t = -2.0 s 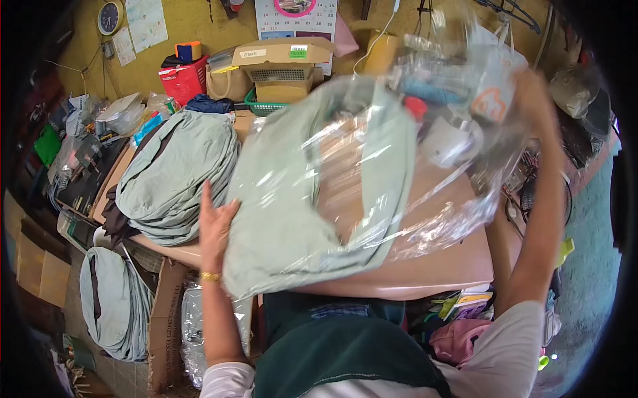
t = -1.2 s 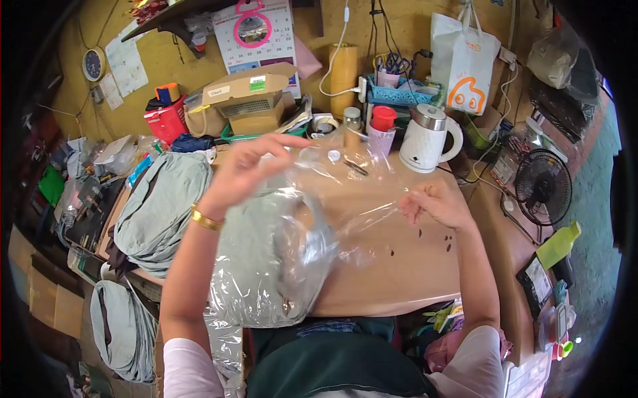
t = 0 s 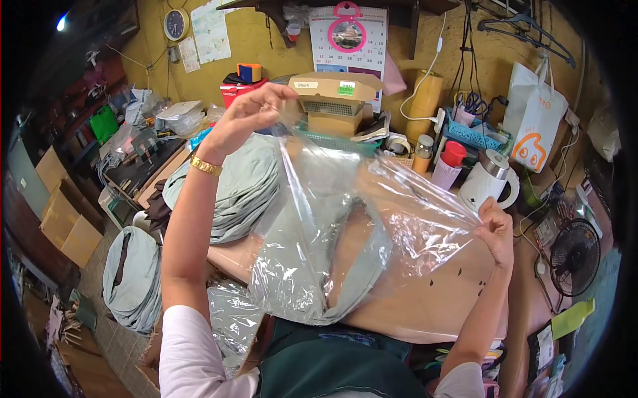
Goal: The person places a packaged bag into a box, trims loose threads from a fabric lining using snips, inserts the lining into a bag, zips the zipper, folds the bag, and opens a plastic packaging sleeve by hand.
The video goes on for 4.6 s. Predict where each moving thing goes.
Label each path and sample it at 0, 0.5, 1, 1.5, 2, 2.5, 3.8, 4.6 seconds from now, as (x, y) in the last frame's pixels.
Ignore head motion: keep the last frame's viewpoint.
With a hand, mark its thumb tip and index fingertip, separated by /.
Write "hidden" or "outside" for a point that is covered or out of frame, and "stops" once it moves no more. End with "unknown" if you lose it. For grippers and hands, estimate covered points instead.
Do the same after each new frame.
pale green bag in clear plastic sleeve: (319, 239) (321, 236) (321, 243) (320, 250) (318, 253) (319, 252) (320, 251) (324, 250)
left hand: (279, 118)/(277, 117) (396, 223)/(405, 172) (379, 244)/(391, 196) (371, 257)/(384, 251) (376, 249)/(384, 242) (384, 254)/(386, 252) (380, 252)/(380, 249) (385, 270)/(387, 257)
right hand: (473, 234)/(481, 230) (408, 220)/(410, 213) (418, 222)/(419, 221) (399, 227)/(399, 230) (407, 226)/(389, 233) (396, 233)/(392, 224) (402, 264)/(404, 264) (395, 262)/(396, 255)

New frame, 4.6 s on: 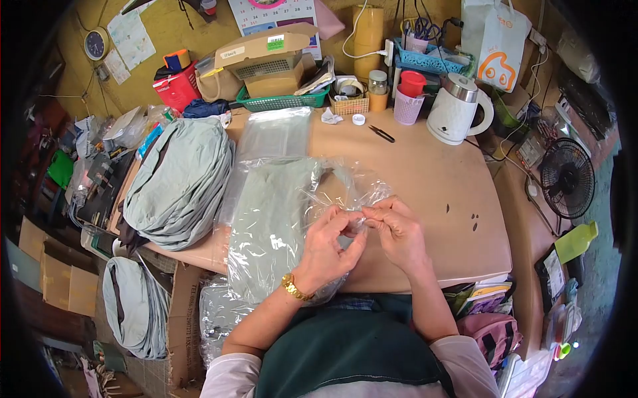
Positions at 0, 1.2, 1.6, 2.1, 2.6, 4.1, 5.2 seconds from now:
pale green bag in clear plastic sleeve: (284, 227) (288, 224) (329, 156) (387, 217) (375, 213) (375, 217) (372, 219)
left hand: (360, 231)/(358, 217) (373, 209)/(366, 186) (256, 14)/(260, 9) (289, 180)/(287, 192) (235, 173)/(231, 174) (307, 223)/(301, 200) (232, 176)/(228, 181)
right hand: (368, 219)/(368, 211) (401, 192)/(398, 186) (399, 210)/(386, 194) (393, 181)/(399, 166) unknown

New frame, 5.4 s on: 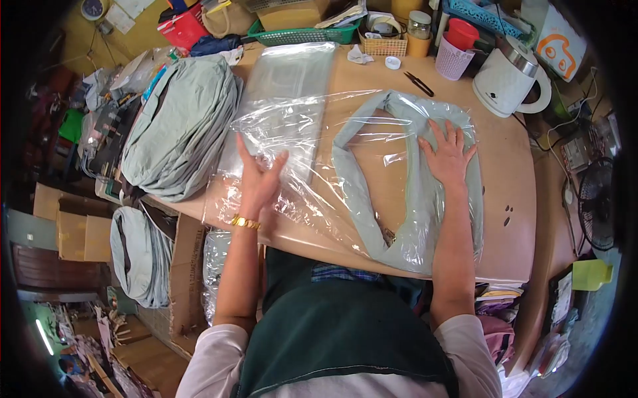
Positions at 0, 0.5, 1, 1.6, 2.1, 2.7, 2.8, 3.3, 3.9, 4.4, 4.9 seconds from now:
pale green bag in clear plastic sleeve: (394, 181) (428, 173) (251, 196) (216, 285) (211, 282) (202, 273) (212, 269) stops
black thread snips: (420, 85) (420, 85) (420, 85) (420, 85) (420, 85) (420, 85) (420, 85) (420, 85) (443, 140) (390, 212) (356, 198)
pale green bag with brown lining: (179, 114) (179, 114) (179, 114) (179, 114) (179, 114) (179, 114) (179, 114) (179, 114) (170, 110) (363, 197) (381, 196)
left hand: (268, 151)/(229, 137) (270, 166)/(265, 166) (172, 294)/(177, 289) (238, 319)/(248, 322) (227, 316)/(212, 321) (221, 318)/(212, 322) (214, 317)/(205, 320) (170, 164)/(162, 155) (154, 125)/(153, 128) outside/(91, 383) unknown
right hand: (422, 142)/(434, 123) (475, 172)/(493, 161) (258, 204)/(247, 169) (247, 259)/(235, 251) (273, 280)/(266, 273) (219, 300)/(212, 294) (231, 253)/(223, 248) (407, 101)/(419, 91) (431, 137)/(432, 134) (391, 217)/(381, 199) (346, 200)/(348, 187)

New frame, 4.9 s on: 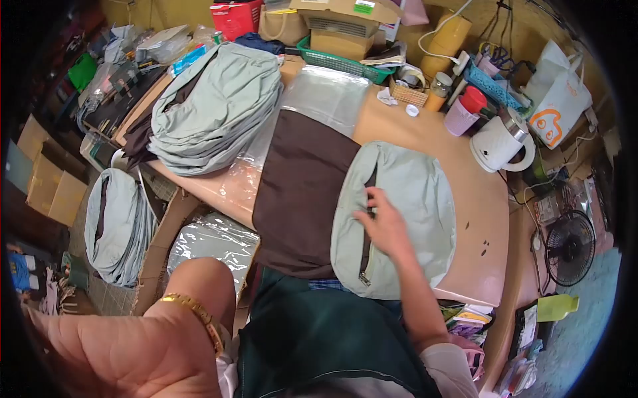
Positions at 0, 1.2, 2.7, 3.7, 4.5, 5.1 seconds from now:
black thread snips: (371, 211) (410, 191) (403, 180) (411, 170) (425, 189) (434, 158)
pale green bag with brown lining: (384, 217) (403, 223) (411, 229) (417, 233) (437, 233) (434, 234)
right hand: (367, 210)/(370, 199) (406, 195)/(406, 186) (377, 175)/(388, 174) (393, 164)/(398, 170) (418, 193)/(428, 177) (417, 162)/(430, 152)

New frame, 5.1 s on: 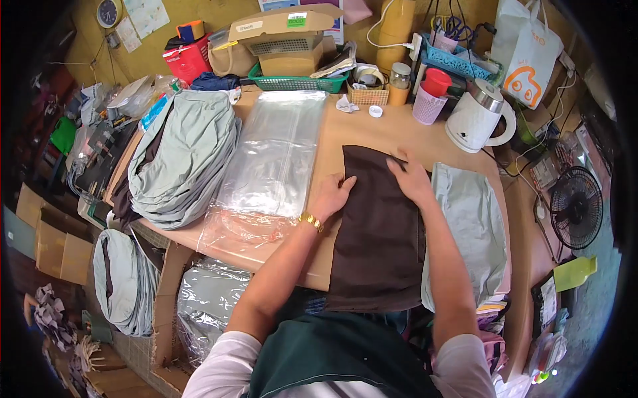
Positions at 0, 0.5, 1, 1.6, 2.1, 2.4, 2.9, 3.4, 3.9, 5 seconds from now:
black thread snips: (399, 161) (389, 164) (378, 167) (374, 169) (359, 173) (339, 179) (350, 167) (359, 158) (346, 192) (367, 147)
pale green bag with brown lining: (424, 234) (425, 232) (422, 232) (414, 229) (413, 228) (419, 229) (414, 228) (415, 227) (417, 226) (426, 211)
left hand: (355, 177)/(347, 187) (299, 175)/(300, 175) (325, 180)/(324, 189) (340, 177)/(337, 178) (316, 176)/(321, 179) (315, 176)/(319, 179) (332, 185)/(333, 193) (321, 199)/(322, 211) (316, 192)/(319, 205) (292, 220)/(290, 212)
right hand: (385, 168)/(399, 152) (367, 166)/(374, 165) (369, 160)/(375, 163) (363, 161)/(369, 163) (346, 172)/(348, 159) (339, 183)/(340, 173) (343, 174)/(353, 160) (350, 163)/(357, 152) (341, 200)/(350, 186) (361, 149)/(369, 148)

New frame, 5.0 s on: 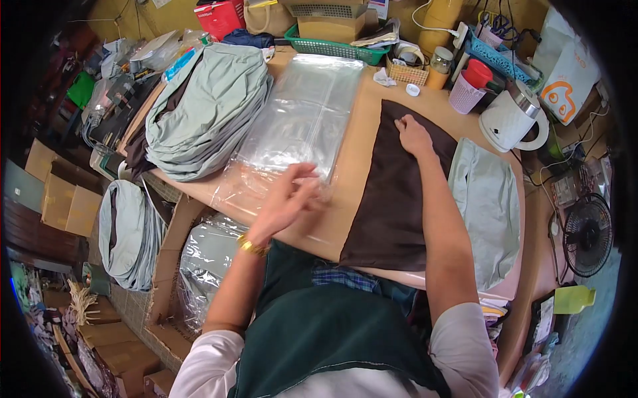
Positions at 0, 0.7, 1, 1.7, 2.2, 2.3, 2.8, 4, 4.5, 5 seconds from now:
black thread snips: (402, 123) (382, 205) (358, 219) (357, 210) (395, 170) (395, 169) (360, 199) (367, 216) (380, 210) (389, 206)
pale green bag with brown lining: (451, 199) (435, 206) (429, 203) (426, 204) (433, 197) (434, 196) (429, 196) (425, 196) (425, 198) (429, 193)
left hand: (319, 183)/(317, 174) (338, 211)/(334, 226) (336, 210)/(335, 224) (332, 206)/(332, 223) (343, 227)/(330, 234) (334, 235)/(324, 244) (318, 237)/(311, 237) (320, 212)/(330, 217) (324, 216)/(335, 221) (299, 220)/(304, 222)
right hand: (395, 123)/(403, 125) (376, 210)/(383, 198) (359, 224)/(363, 214) (358, 218)/(366, 207) (386, 173)/(401, 162) (386, 171)/(401, 161) (354, 205)/(360, 196) (358, 223)/(369, 202) (351, 224)/(364, 200) (379, 208)/(390, 192)

